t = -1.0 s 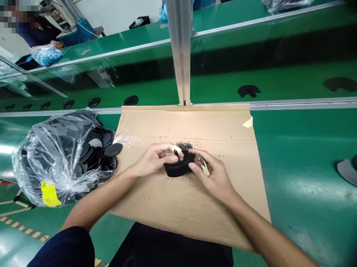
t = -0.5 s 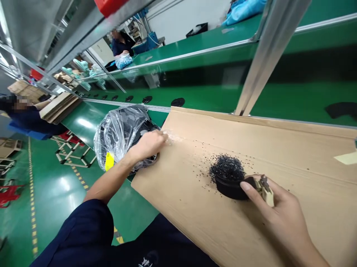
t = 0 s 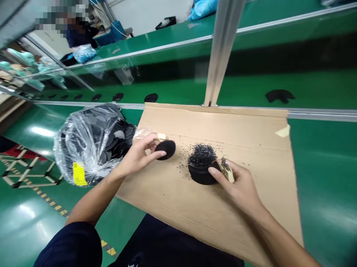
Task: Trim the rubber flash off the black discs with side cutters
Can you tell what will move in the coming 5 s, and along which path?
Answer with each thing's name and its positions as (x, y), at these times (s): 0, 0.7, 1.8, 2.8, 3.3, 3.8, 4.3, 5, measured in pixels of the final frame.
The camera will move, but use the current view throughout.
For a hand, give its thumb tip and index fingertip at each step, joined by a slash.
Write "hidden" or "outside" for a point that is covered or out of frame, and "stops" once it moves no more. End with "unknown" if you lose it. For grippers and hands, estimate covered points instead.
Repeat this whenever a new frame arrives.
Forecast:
side cutters with yellow taped handles: (227, 171) (228, 172) (229, 172) (216, 195) (219, 190) (214, 176) stops
black rubber disc: (165, 150) (201, 159) (206, 170) (197, 179) (197, 176) stops
left hand: (165, 148)/(165, 141) (204, 155)/(198, 149) (201, 165)/(212, 153) (199, 178)/(205, 171) (199, 176)/(206, 166) (200, 179)/(203, 171) (200, 180)/(203, 172) (197, 171)/(203, 167)
right hand: (208, 163)/(218, 175) (210, 166)/(212, 171) (211, 166)/(215, 173) (208, 186)/(200, 178) (208, 179)/(203, 176) (212, 170)/(207, 168) (211, 171)/(208, 170) (215, 170)/(210, 168)

